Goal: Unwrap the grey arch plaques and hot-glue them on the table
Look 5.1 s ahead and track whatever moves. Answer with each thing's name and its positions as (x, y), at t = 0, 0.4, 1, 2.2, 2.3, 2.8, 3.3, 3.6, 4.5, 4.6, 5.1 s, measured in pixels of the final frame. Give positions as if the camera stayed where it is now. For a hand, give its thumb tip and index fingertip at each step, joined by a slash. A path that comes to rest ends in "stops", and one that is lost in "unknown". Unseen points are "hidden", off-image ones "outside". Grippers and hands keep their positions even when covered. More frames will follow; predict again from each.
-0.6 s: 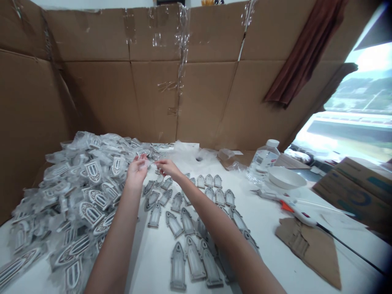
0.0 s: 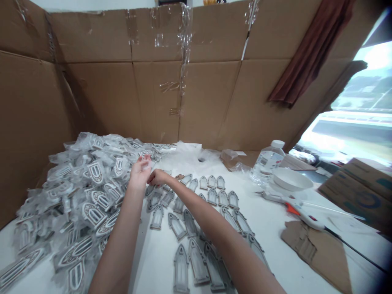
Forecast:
white hot glue gun with red trigger: (296, 207) (296, 207) (296, 207) (296, 207) (296, 207) (296, 207) (297, 208) (304, 198) (247, 217) (247, 217) (246, 220)
grey arch plaque: hidden hidden hidden (278, 275) (278, 275) (278, 275) (278, 275) (274, 267) (220, 244) stops
clear plastic wrapper: (145, 166) (148, 166) (164, 169) (287, 194) hidden hidden hidden hidden hidden hidden hidden
left hand: (148, 163)/(142, 158) (150, 163)/(143, 158) (165, 167)/(163, 159) (219, 186)/(226, 188) (218, 192)/(224, 196) (225, 232)/(220, 225) (274, 293)/(274, 254) (273, 288)/(269, 250) (221, 266)/(207, 231) (221, 267)/(206, 236) (220, 268)/(206, 246)
right hand: (152, 185)/(148, 184) (151, 174)/(151, 174) (165, 169)/(167, 171) (281, 184)/(284, 190) (302, 182)/(303, 186) (292, 209)/(307, 212) (296, 213)/(308, 220) (304, 212)/(309, 213) (248, 232)/(259, 226) (248, 232)/(259, 227) (250, 234)/(257, 229)

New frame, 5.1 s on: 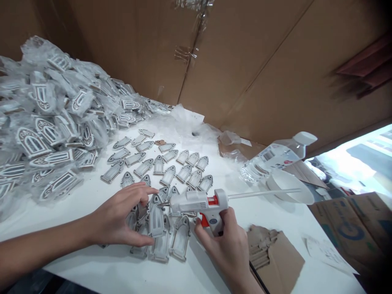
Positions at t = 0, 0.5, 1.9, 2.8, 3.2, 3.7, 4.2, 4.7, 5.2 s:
white hot glue gun with red trigger: (207, 204) (206, 206) (205, 204) (206, 205) (203, 205) (202, 205) (206, 205) (212, 205) (230, 202)
grey arch plaque: (156, 217) (155, 218) (155, 216) (151, 195) (153, 197) (153, 198) (151, 196) (154, 200) (157, 239)
left hand: (148, 235)/(142, 212) (149, 239)/(140, 208) (149, 237)/(139, 208) (146, 212)/(135, 199) (147, 213)/(139, 201) (148, 215)/(139, 202) (147, 213)/(135, 199) (151, 217)/(140, 198) (147, 263)/(147, 225)
right hand: (202, 218)/(213, 217) (203, 218)/(214, 217) (200, 216)/(213, 216) (201, 217)/(214, 216) (199, 219)/(214, 221) (201, 219)/(211, 217) (201, 217)/(215, 216) (204, 216)/(217, 212) (213, 211)/(230, 213)

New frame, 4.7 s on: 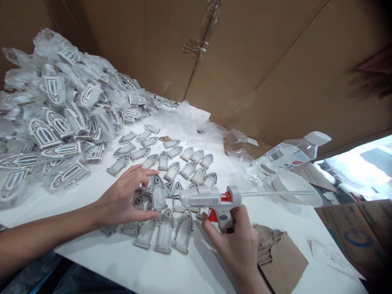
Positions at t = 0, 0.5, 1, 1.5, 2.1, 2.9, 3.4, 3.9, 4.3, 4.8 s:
white hot glue gun with red trigger: (218, 201) (230, 194) (231, 191) (228, 192) (238, 190) (240, 189) (235, 192) (214, 197) stops
grey arch plaque: (159, 194) (160, 230) (138, 177) (111, 192) (191, 266) (197, 257) stops
grey arch plaque: (183, 232) (183, 232) (183, 232) (183, 232) (182, 235) (181, 240) (163, 195) (166, 202) stops
left hand: (156, 211)/(146, 191) (151, 253)/(152, 218) (133, 191)/(139, 163) (102, 204)/(113, 175) outside/(190, 263) (181, 261)/(195, 233) (167, 212)/(166, 178) (165, 214)/(170, 183) stops
right hand: (208, 212)/(222, 209) (217, 208)/(235, 210) (217, 206)/(236, 210) (214, 207)/(234, 210) (224, 206)/(239, 206) (224, 205)/(239, 206) (221, 207)/(240, 209) (210, 212)/(224, 213) (208, 211)/(224, 213) (206, 210)/(222, 211)

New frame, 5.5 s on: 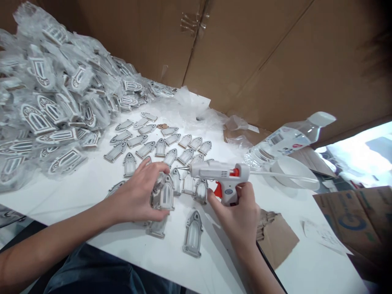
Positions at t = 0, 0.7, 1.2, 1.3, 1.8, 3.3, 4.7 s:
white hot glue gun with red trigger: (225, 174) (231, 173) (214, 182) (212, 181) (212, 182) (231, 175) (233, 173)
grey arch plaque: (167, 194) (165, 186) (163, 178) (163, 178) (163, 178) (174, 203) (176, 222)
grey arch plaque: (157, 225) (157, 225) (157, 225) (157, 225) (157, 225) hidden (163, 207)
left hand: (165, 207)/(171, 175) (167, 200)/(165, 172) (164, 188)/(161, 168) (163, 188)/(161, 169) (163, 188)/(162, 171) (173, 217)/(175, 185) (159, 216)/(173, 188)
right hand: (211, 189)/(229, 190) (215, 189)/(232, 187) (208, 196)/(221, 193) (207, 197)/(221, 194) (207, 197)/(222, 196) (216, 191)/(231, 188) (217, 190)/(231, 186)

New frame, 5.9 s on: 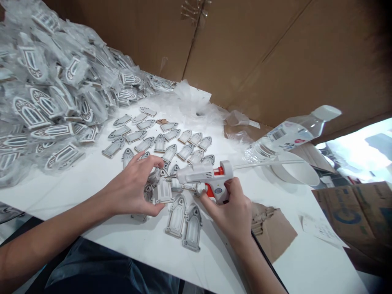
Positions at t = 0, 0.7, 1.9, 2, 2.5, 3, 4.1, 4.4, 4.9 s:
white hot glue gun with red trigger: (211, 176) (207, 178) (216, 174) (215, 174) (207, 178) (206, 178) (208, 177) (209, 176) (220, 172)
grey arch plaque: (164, 188) (164, 190) (159, 171) (158, 170) (160, 173) (161, 173) (159, 172) (158, 169) (162, 189)
left hand: (161, 199)/(164, 168) (163, 202)/(162, 168) (157, 183)/(159, 163) (155, 181)/(159, 163) (157, 183)/(162, 167) (158, 184)/(162, 168) (157, 182)/(159, 165) (157, 180)/(157, 163) (162, 205)/(164, 172)

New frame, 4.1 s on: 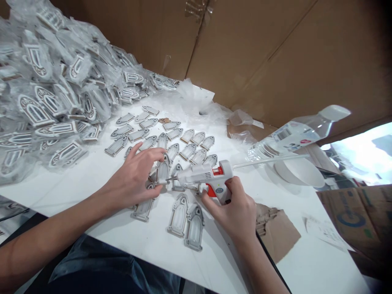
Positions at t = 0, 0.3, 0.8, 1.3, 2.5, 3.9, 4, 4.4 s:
white hot glue gun with red trigger: (211, 176) (212, 176) (223, 172) (228, 169) (224, 168) stops
grey arch plaque: (162, 171) (161, 168) (165, 188) (161, 214) stops
left hand: (160, 181)/(162, 164) (159, 179)/(160, 162) (165, 204)/(167, 171) (151, 229)/(163, 193) (147, 206)/(153, 189) (143, 204)/(150, 185) (144, 204)/(152, 186) (147, 208)/(154, 188)
right hand: (207, 190)/(224, 191) (207, 190)/(224, 191) (213, 187)/(231, 188) (216, 186)/(233, 187) (213, 185)/(229, 185) stops

